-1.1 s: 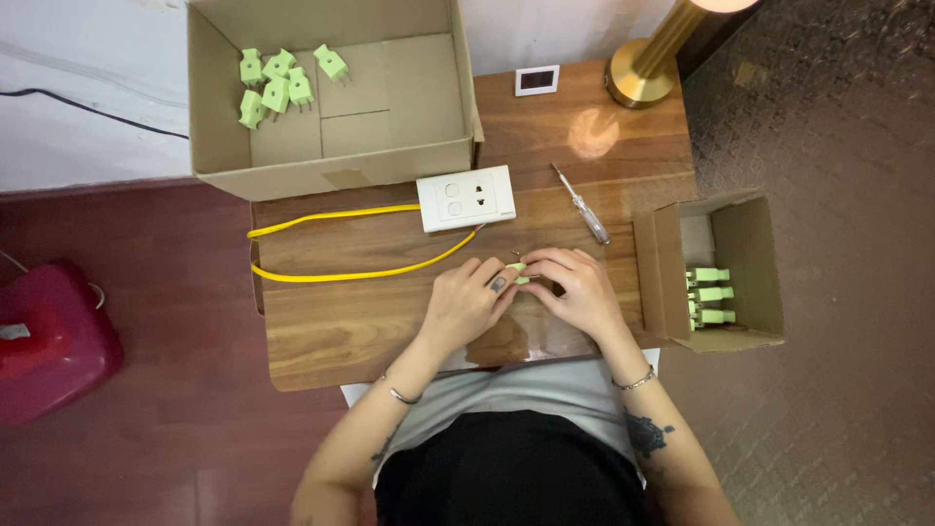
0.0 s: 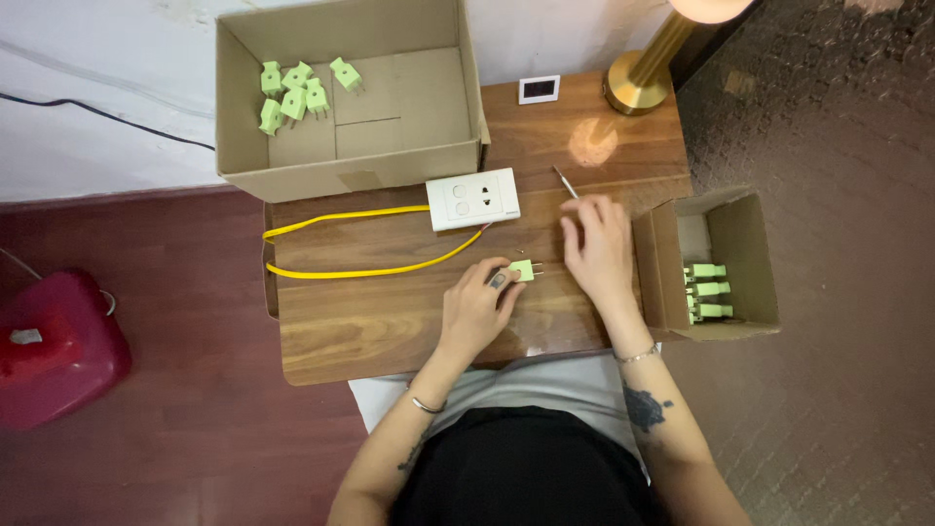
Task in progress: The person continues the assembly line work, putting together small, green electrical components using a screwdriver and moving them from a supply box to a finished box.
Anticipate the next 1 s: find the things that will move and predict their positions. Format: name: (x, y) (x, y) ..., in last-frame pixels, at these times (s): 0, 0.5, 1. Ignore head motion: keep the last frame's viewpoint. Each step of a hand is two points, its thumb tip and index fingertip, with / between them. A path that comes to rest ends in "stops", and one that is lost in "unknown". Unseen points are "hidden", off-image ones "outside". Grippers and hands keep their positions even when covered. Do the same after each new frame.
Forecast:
clear-handled screwdriver: (579, 205) (576, 200) (571, 252)
left hand: (520, 287)/(516, 282) (516, 279)/(513, 266) (516, 279)/(513, 259)
right hand: (565, 222)/(565, 214) (585, 212)/(566, 193) (532, 260)/(531, 255)

